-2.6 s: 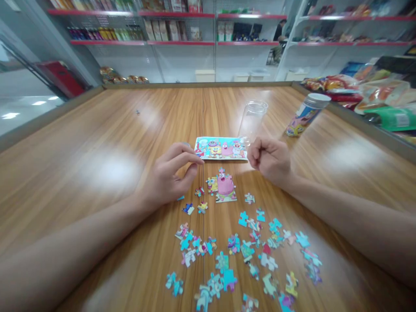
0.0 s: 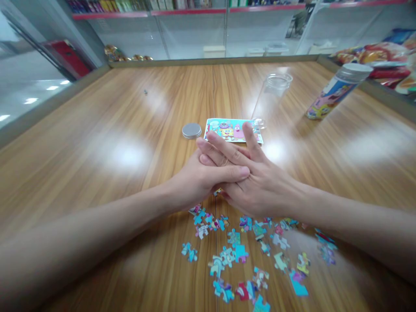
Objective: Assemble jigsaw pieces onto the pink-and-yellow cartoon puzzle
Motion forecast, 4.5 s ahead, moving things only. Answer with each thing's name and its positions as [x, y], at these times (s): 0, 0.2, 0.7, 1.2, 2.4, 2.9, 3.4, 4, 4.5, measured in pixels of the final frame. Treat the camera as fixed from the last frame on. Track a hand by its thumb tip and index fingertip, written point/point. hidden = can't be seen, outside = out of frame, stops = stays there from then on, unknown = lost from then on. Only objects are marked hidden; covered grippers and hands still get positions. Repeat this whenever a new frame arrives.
left hand: [252, 171]/[260, 157] [252, 172]/[257, 157] [249, 167]/[249, 151] [249, 170]/[247, 156] [251, 171]/[242, 155] [252, 171]/[244, 156] [248, 163]/[241, 149] [249, 167]/[248, 150] [233, 140]/[236, 135]
right hand: [224, 182]/[197, 167] [223, 185]/[197, 168] [224, 179]/[195, 162] [220, 186]/[193, 164] [217, 187]/[185, 164] [217, 190]/[184, 164] [218, 182]/[184, 165] [218, 189]/[181, 173] [235, 187]/[203, 138]

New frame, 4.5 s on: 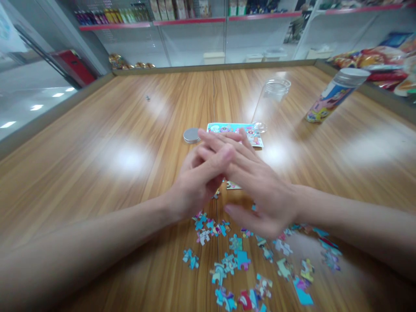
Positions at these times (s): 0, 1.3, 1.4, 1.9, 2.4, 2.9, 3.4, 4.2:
left hand: [233, 146]/[235, 140] [243, 175]/[243, 176] [244, 178]/[244, 178] [242, 183]/[245, 182] [242, 182]/[243, 185] [246, 188]/[233, 194] [236, 196]/[234, 206] [235, 196]/[231, 207]
right hand: [235, 192]/[204, 144] [288, 185]/[217, 131] [299, 185]/[221, 128] [298, 195]/[218, 131] [293, 194]/[216, 133] [269, 223]/[216, 133] [290, 209]/[206, 142] [287, 205]/[204, 144]

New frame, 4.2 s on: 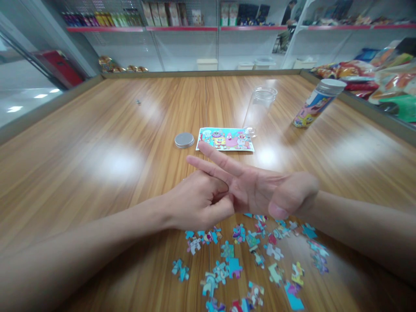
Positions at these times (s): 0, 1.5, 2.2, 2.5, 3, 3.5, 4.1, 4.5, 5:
left hand: [226, 202]/[222, 213] [239, 200]/[218, 217] [186, 137]/[192, 129] [196, 152]/[201, 134] [176, 159]/[206, 126] [189, 166]/[207, 129] [188, 155]/[208, 130] [188, 162]/[208, 132] [190, 168]/[200, 165]
right hand: [274, 210]/[194, 150] [289, 208]/[199, 147] [254, 146]/[255, 126] [260, 157]/[251, 142] [255, 166]/[239, 165] [254, 167]/[238, 169] stops

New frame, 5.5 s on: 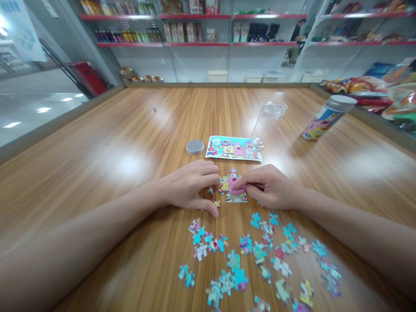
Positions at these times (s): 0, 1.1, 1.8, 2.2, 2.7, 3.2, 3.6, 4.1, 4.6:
yellow jigsaw piece: [216, 204] [216, 204] [216, 204] [216, 204] [216, 204] [218, 199] [218, 189] stops
left hand: [220, 215]/[214, 192] [211, 183]/[221, 180] [209, 177]/[205, 183] [203, 165]/[200, 172] [220, 210]/[218, 201] [220, 206]/[218, 198] [215, 193]/[217, 188] [216, 193]/[216, 186] [212, 192]/[214, 193]

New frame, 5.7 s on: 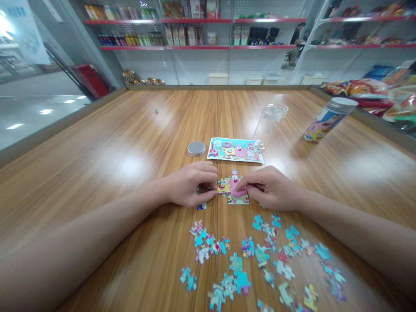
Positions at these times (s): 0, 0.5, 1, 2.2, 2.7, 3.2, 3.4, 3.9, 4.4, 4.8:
red and teal jigsaw piece: [210, 197] [210, 197] [210, 197] [210, 197] [210, 197] [216, 180] [214, 174] [214, 176] [215, 180] [216, 182]
left hand: [216, 193]/[212, 195] [215, 193]/[225, 188] [208, 187]/[217, 186] [219, 188]/[234, 183] [204, 182]/[215, 182] [213, 182]/[210, 180] [210, 181]/[219, 174] [214, 179]/[213, 176] [215, 185]/[214, 182] [214, 183]/[218, 182]
right hand: [248, 189]/[236, 192] [248, 189]/[236, 193] [248, 189]/[236, 193] [264, 181]/[252, 190] [262, 192]/[238, 194] [259, 190]/[241, 197] [259, 190]/[241, 197] [260, 189]/[239, 192] stops

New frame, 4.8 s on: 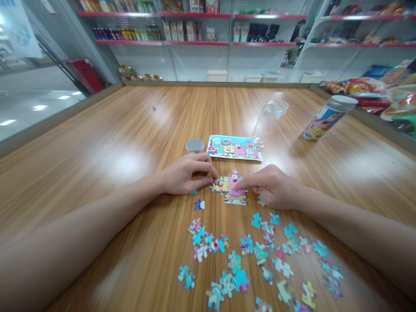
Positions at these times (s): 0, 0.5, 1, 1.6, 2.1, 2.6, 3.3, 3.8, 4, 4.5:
red and teal jigsaw piece: [214, 179] [213, 179] [206, 180] [206, 180] [205, 180] [205, 180] [205, 180] [205, 180] [205, 180] hidden
yellow-green patterned jigsaw piece: [308, 295] [308, 295] [308, 295] [308, 295] hidden hidden hidden hidden [246, 200] [230, 182]
left hand: [213, 181]/[217, 180] [212, 181]/[213, 178] [209, 173]/[204, 175] [211, 195]/[234, 190] [210, 184]/[231, 180] [209, 192]/[230, 195] [210, 189]/[235, 179] [213, 183]/[232, 177] [213, 182]/[231, 174] [218, 185]/[229, 183]
right hand: [259, 187]/[235, 189] [259, 187]/[235, 189] [259, 187]/[235, 191] [275, 225]/[266, 235] outside outside/[300, 294] [282, 237]/[287, 252] [267, 234]/[280, 235] [247, 203]/[249, 207] [245, 184]/[234, 180]

